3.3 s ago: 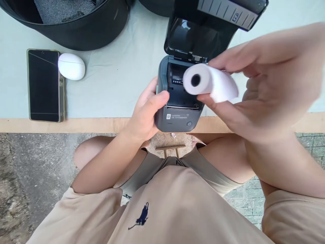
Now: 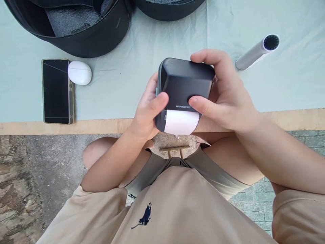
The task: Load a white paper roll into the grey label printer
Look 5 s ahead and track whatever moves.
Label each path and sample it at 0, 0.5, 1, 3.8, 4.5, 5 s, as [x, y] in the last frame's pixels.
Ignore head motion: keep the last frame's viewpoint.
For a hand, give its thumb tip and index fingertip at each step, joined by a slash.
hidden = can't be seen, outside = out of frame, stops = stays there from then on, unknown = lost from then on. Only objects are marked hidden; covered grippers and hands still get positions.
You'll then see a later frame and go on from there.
grey label printer: [184, 94] [183, 93] [181, 92] [176, 91] [175, 93] [174, 92]
thick white paper roll with small core: [181, 121] [181, 118] [181, 92] hidden hidden hidden
thin white paper roll with wide black core: [257, 52] [257, 52] [257, 52] [198, 82] [181, 88] [176, 93]
left hand: [167, 86]/[175, 72] [152, 76]/[178, 79] [154, 75]/[175, 79] [165, 86]/[168, 77] [167, 89]/[169, 78] [175, 100]/[169, 79]
right hand: [189, 104]/[191, 64] [193, 111]/[191, 61] [212, 68]/[229, 44] [195, 101]/[192, 87] [189, 94]/[187, 94] [183, 108]/[181, 104]

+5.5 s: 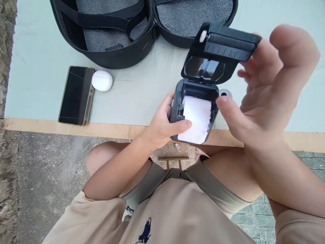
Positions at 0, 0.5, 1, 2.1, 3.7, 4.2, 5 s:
grey label printer: [195, 110] [194, 109] [194, 110] [194, 110] [191, 106] stops
thin white paper roll with wide black core: [196, 113] [193, 130] [193, 132] [197, 107] hidden [271, 68] [269, 77]
left hand: [195, 126]/[190, 96] [190, 114]/[187, 95] [188, 112]/[189, 94] [180, 97]/[191, 98] [172, 94]/[189, 95] [171, 96]/[189, 95] [164, 91]/[189, 93]
right hand: [219, 103]/[266, 30] [204, 115]/[208, 102] [202, 120]/[202, 100] [220, 104]/[221, 99] unknown

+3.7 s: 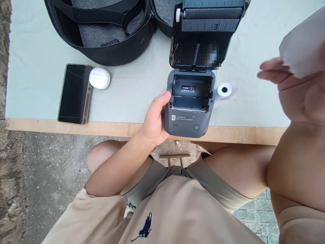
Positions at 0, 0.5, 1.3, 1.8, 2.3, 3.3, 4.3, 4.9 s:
grey label printer: [189, 100] [190, 100] [190, 100] [189, 100] [191, 101] [190, 100] [197, 104] [196, 105]
thick white paper roll with small core: [223, 93] [223, 93] [223, 91] [243, 69] [225, 88] [191, 103] [203, 107] [199, 130]
thin white paper roll with wide black core: hidden [274, 59] [272, 66] stops
left hand: [170, 89]/[188, 89] [169, 91]/[187, 90] [161, 86]/[187, 87] [162, 86]/[188, 89] [174, 89]/[188, 91] [189, 112]/[182, 89] [195, 128]/[187, 87] [191, 112]/[187, 85]

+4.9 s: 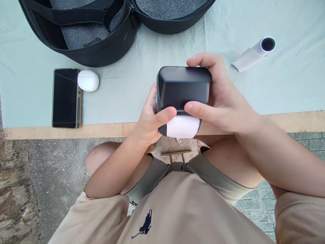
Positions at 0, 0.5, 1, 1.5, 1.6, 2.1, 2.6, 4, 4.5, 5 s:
grey label printer: [183, 100] [183, 99] [183, 98] [182, 98] [182, 97] [187, 100] [181, 96] [176, 94] stops
thick white paper roll with small core: [183, 125] [182, 123] [180, 122] [183, 95] [183, 94] [191, 100] [272, 56] [221, 75] stops
thin white paper roll with wide black core: [255, 54] [255, 54] [255, 54] [255, 54] [255, 54] [255, 54] hidden [255, 53] [262, 46] hidden
left hand: [177, 107]/[173, 79] [151, 82]/[179, 83] [154, 83]/[174, 85] [157, 85]/[178, 86] [164, 88]/[177, 83] [179, 93]/[183, 84] [165, 87]/[176, 83] [149, 83]/[172, 84] [152, 82]/[174, 85] [164, 87]/[171, 80]
right hand: [185, 109]/[188, 67] [197, 92]/[189, 64] [189, 118]/[186, 69] [234, 61]/[222, 61] [212, 80]/[208, 77] [193, 102]/[190, 90] [266, 62]/[224, 42] [246, 68]/[255, 35] [263, 44]/[268, 26] unknown

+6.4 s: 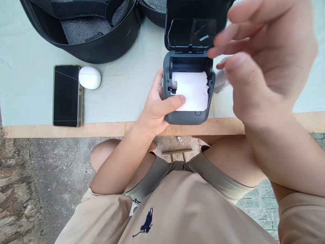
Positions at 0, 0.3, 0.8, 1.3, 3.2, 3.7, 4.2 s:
grey label printer: [188, 87] [192, 89] [195, 90] [188, 86] [191, 91] [191, 94] [189, 91]
thin white paper roll with wide black core: [190, 87] [194, 92] [195, 93] [189, 107] [193, 86] [199, 88] hidden
left hand: [187, 95]/[178, 68] [192, 105]/[182, 67] [194, 103]/[185, 68] [188, 98]/[175, 61] [165, 69]/[194, 77] [167, 75]/[185, 85] [158, 74]/[194, 74]
right hand: [226, 63]/[224, 21] [205, 82]/outside unknown

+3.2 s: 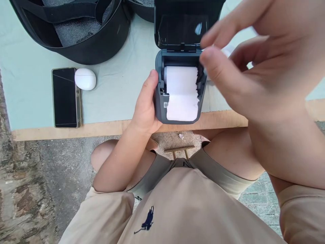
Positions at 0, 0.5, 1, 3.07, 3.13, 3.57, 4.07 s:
thick white paper roll with small core: [204, 71] [204, 71] [204, 71] [193, 70] [189, 71] [176, 79] [170, 88]
thin white paper roll with wide black core: [181, 80] [188, 81] hidden hidden [266, 29] stops
left hand: [152, 64]/[182, 70] [155, 71]/[174, 79] [148, 70]/[184, 68] [156, 68]/[179, 70] [157, 69]/[179, 72] [159, 69]/[173, 80] [169, 86]/[168, 73]

